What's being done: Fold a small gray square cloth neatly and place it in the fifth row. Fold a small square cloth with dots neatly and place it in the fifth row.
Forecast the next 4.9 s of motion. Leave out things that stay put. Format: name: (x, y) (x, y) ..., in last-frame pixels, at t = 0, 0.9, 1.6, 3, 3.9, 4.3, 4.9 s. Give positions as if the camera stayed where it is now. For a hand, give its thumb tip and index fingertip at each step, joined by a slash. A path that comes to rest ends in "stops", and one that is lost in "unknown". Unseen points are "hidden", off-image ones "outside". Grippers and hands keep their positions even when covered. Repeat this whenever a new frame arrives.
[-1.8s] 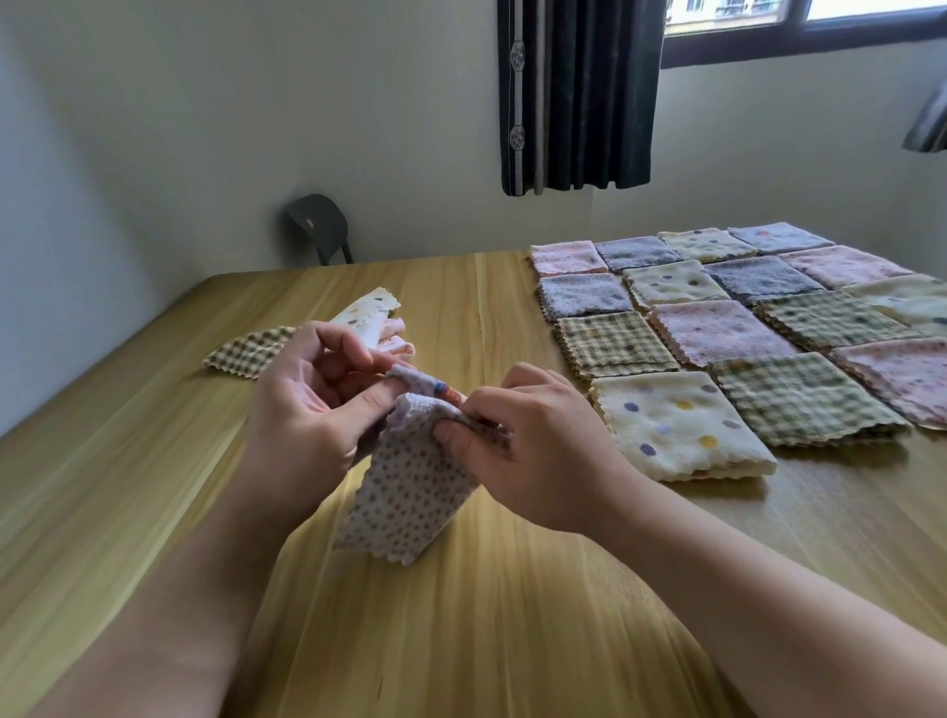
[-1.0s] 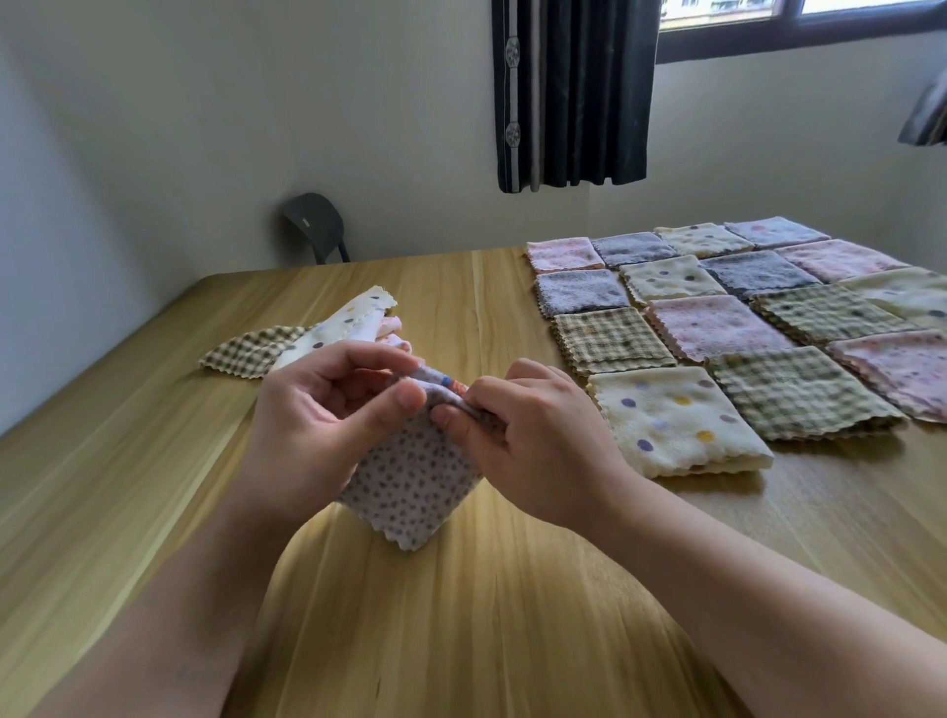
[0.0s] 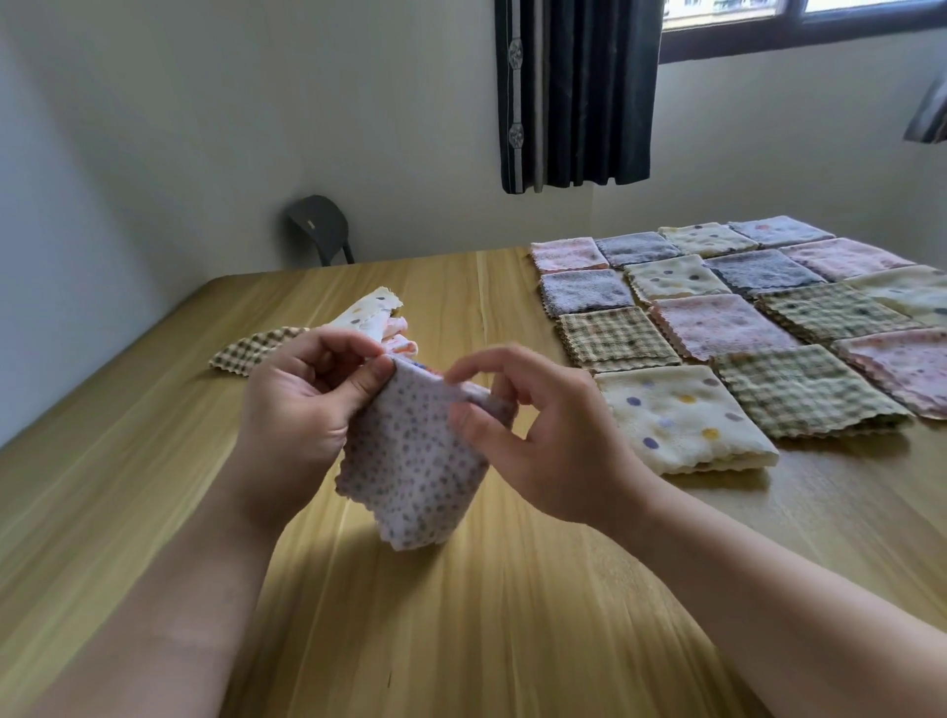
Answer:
small gray speckled cloth: (417, 449) (467, 443) (459, 442) (479, 383) (497, 261) (501, 255) (499, 250)
left hand: (391, 365)/(387, 359) (422, 391)/(432, 409) (418, 382)/(415, 382) (462, 429)/(465, 429) (469, 289)/(477, 282) (473, 274)/(478, 253) (420, 361)/(410, 309)
right hand: (458, 405)/(456, 378) (498, 364)/(498, 370) (503, 362)/(503, 371) (488, 434)/(486, 415) (532, 287)/(510, 269) (529, 292)/(515, 260) (503, 337)/(477, 322)

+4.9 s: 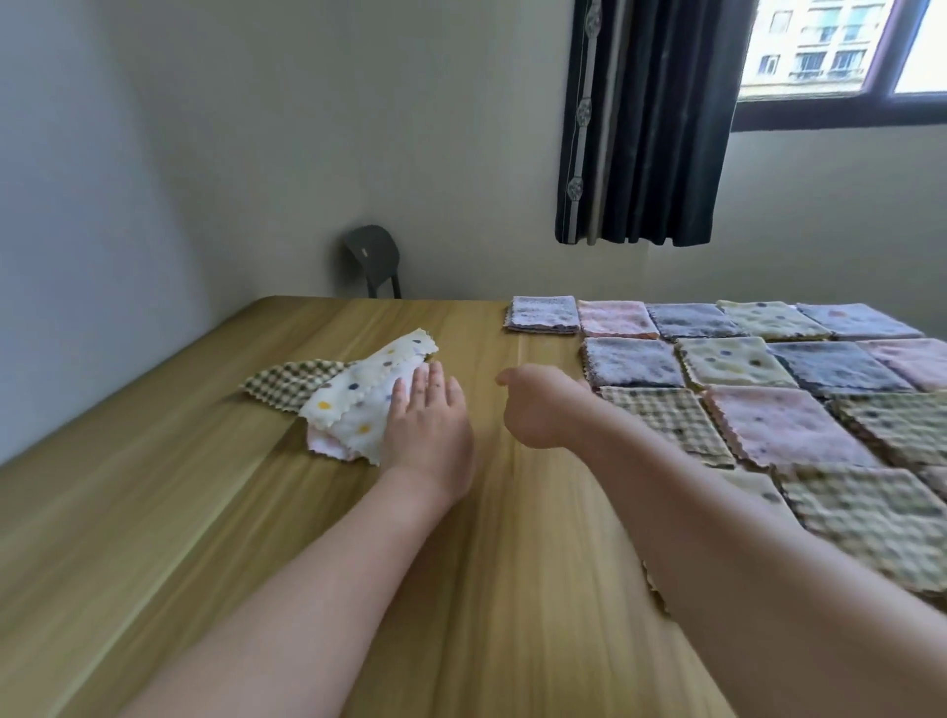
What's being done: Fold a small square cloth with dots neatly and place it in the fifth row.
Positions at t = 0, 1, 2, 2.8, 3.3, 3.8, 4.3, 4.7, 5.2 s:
cream polka-dot cloth: (364, 397) (373, 390) (398, 391) (441, 430) (444, 448) (476, 572) (468, 541) (453, 510) (435, 539)
left hand: (445, 420)/(442, 363) (330, 431)/(350, 413) (339, 376)/(359, 353) (342, 416)/(359, 391) (357, 386)/(401, 394) (374, 451)/(380, 469) (348, 441)/(357, 428) (340, 426)/(355, 416) (318, 462)/(334, 461)
right hand: (536, 408)/(510, 384) (439, 452)/(422, 443) (459, 401)/(439, 393) (478, 375)/(483, 330) (467, 369)/(469, 394) (555, 442)/(531, 447) (552, 410)/(562, 417) (525, 392)/(531, 402) (513, 563)/(521, 573)

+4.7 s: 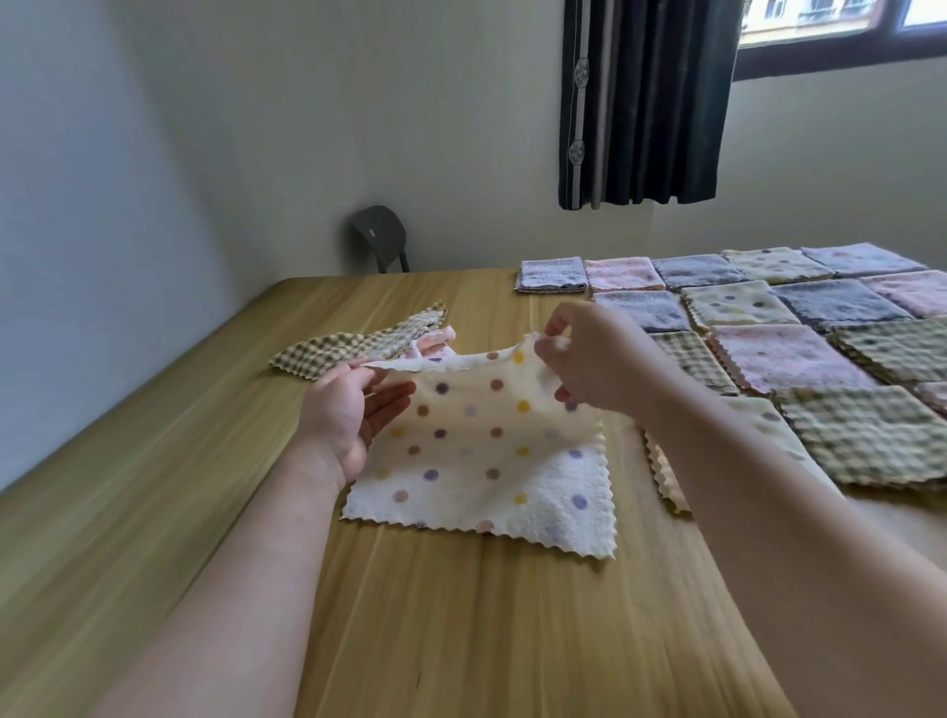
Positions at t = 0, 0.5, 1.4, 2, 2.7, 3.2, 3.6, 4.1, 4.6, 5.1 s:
cream polka-dot cloth: (481, 449) (468, 472) (489, 456) (491, 457) (507, 456) (501, 430) (506, 441) (505, 399) (526, 395) (528, 404)
left hand: (375, 378)/(388, 369) (359, 411)/(374, 407) (411, 448)/(403, 424) (410, 478)/(398, 439) (486, 527)/(475, 482) (461, 418)/(457, 424) (461, 401)/(469, 393) (436, 367)/(426, 361) (419, 356)/(414, 346) (421, 357)/(416, 344)
right hand: (540, 334)/(546, 344) (539, 476)/(547, 486) (558, 465)/(588, 486) (576, 471)/(555, 450) (538, 497)/(543, 503) (536, 427)/(550, 423) (488, 510)/(524, 430) (593, 386)/(592, 390) (652, 351)/(653, 384) (650, 354)/(639, 358)

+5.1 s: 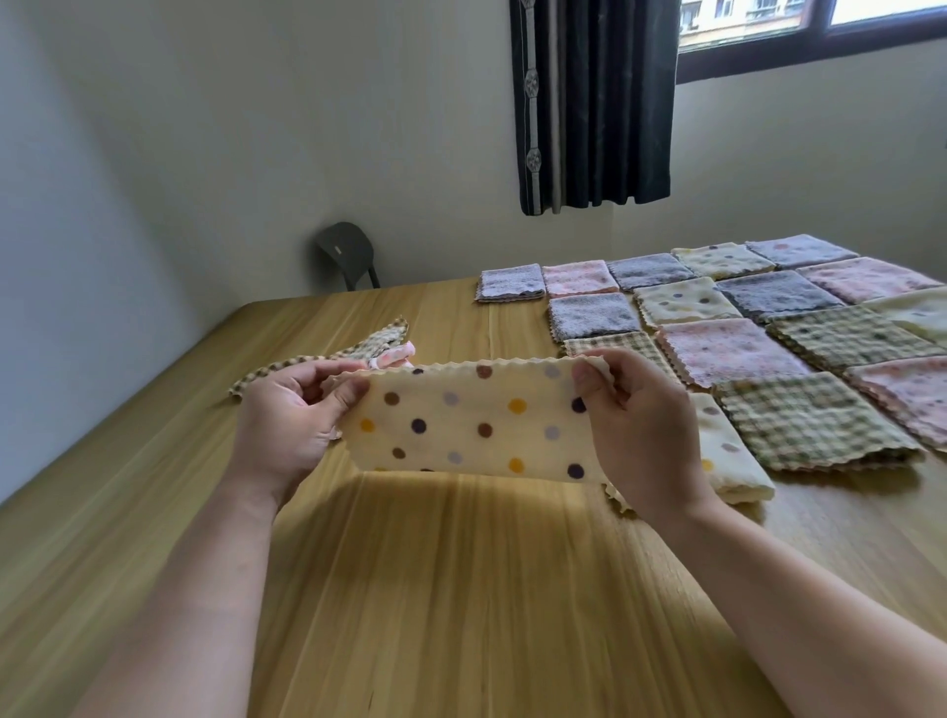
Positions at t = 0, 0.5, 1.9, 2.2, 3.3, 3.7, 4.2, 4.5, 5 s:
cream polka-dot cloth: (473, 417) (470, 421) (459, 470) (464, 476) (431, 476) (435, 476) (434, 476) (435, 476) (421, 474)
left hand: (366, 379)/(363, 367) (363, 382)/(367, 373) (472, 445)/(465, 412) (456, 456)/(437, 416) (403, 434)/(401, 405) (401, 435)/(392, 407) (404, 436)/(393, 407) (404, 434)/(392, 405) (506, 464)/(488, 414)
right hand: (584, 361)/(574, 366) (581, 359)/(572, 357) (490, 466)/(489, 467) (505, 476)/(509, 425) (443, 453)/(482, 422) (476, 468)/(506, 401) (435, 478)/(478, 428) (501, 463)/(508, 431) (549, 430)/(552, 420)

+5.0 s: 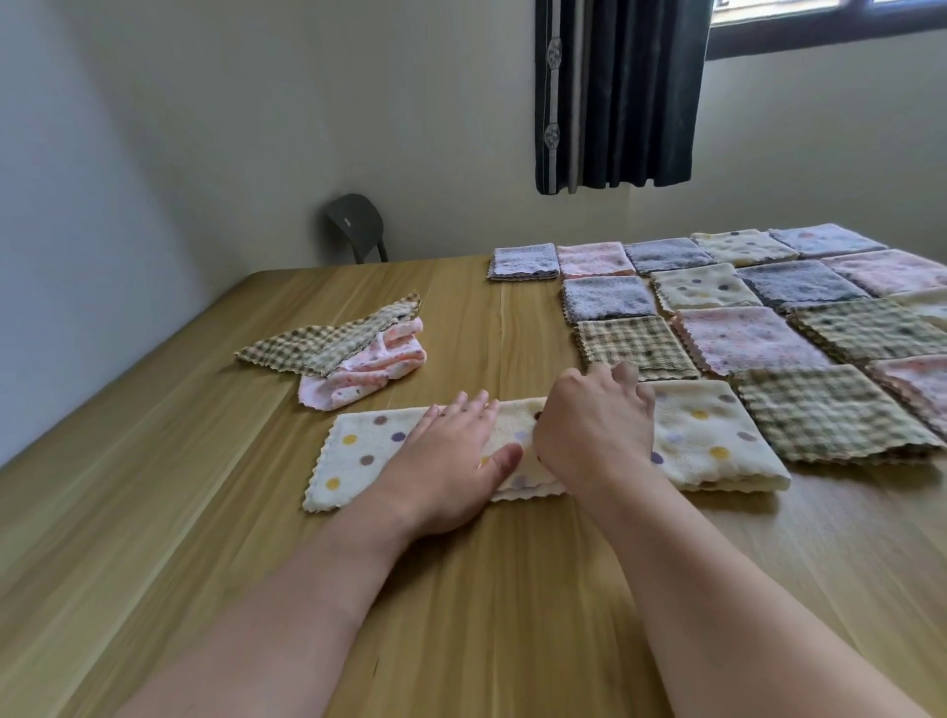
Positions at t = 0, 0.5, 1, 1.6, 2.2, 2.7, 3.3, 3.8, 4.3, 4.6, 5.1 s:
cream polka-dot cloth: (429, 449) (434, 448) (433, 450) (444, 454) (445, 428) (432, 416) (430, 450) (434, 441) (423, 390) (420, 404) (440, 404)
left hand: (516, 442)/(498, 391) (523, 451)/(499, 392) (525, 454)/(500, 392) (377, 406)/(384, 407) (351, 372)/(328, 359) (373, 342)/(350, 335) (423, 358)/(409, 345) (445, 358)/(422, 334) (387, 314)/(364, 305) (354, 306)/(340, 300) (370, 324)/(354, 323)
right hand: (561, 410)/(564, 401) (543, 350)/(558, 412) (565, 406)/(562, 384) (556, 419)/(553, 401) (561, 388)/(554, 357) (509, 375)/(472, 368) (438, 390)/(450, 367) (450, 377)/(477, 356) (433, 391)/(471, 406) (438, 374)/(461, 368) (506, 328)/(488, 376)

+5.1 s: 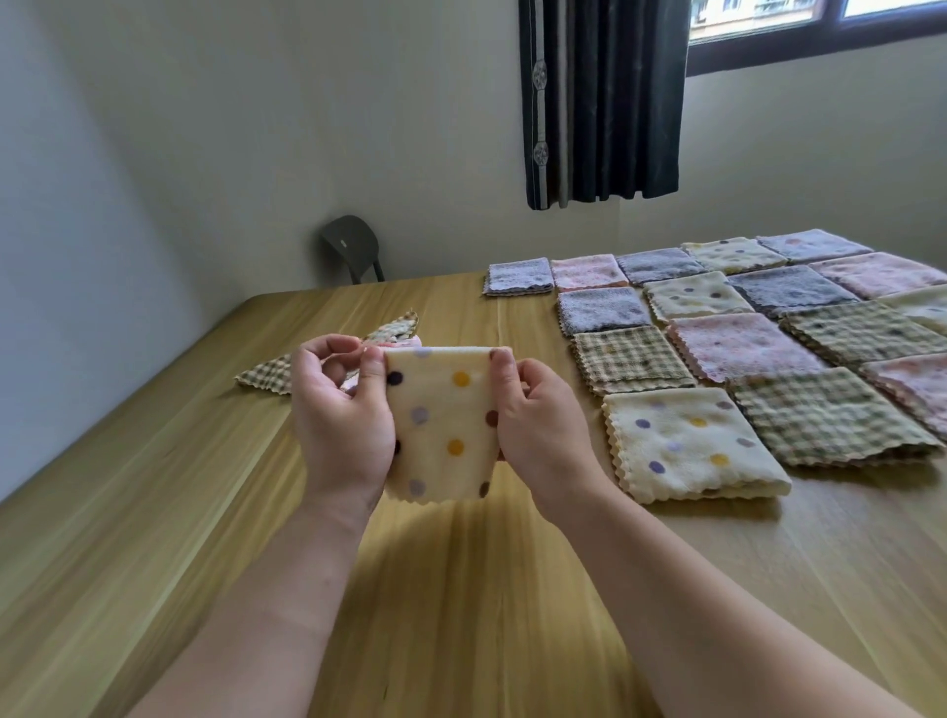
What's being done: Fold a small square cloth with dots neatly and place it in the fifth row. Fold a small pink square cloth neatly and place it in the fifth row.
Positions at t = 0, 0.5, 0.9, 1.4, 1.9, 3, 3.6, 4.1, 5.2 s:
cream polka-dot cloth: (441, 422) (454, 434) (459, 445) (468, 459) (472, 455) (509, 380) (513, 314) stops
small pink patterned cloth: (376, 381) (376, 381) (376, 381) (376, 381) (376, 381) (376, 381) (376, 381) (376, 381) (391, 307)
left hand: (369, 346)/(353, 346) (390, 368)/(373, 361) (406, 386)/(390, 382) (457, 424)/(464, 398) (470, 449)/(470, 403) (476, 418)/(490, 394) (491, 353)/(504, 338) (431, 380)/(437, 375) (367, 289)/(377, 290)
right hand: (503, 345)/(487, 392) (514, 351)/(506, 394) (522, 364)/(513, 402) (501, 441)/(490, 414) (486, 460)/(490, 414) (502, 423)/(513, 398) (500, 348)/(518, 336) (499, 343)/(489, 324) (406, 371)/(425, 314)

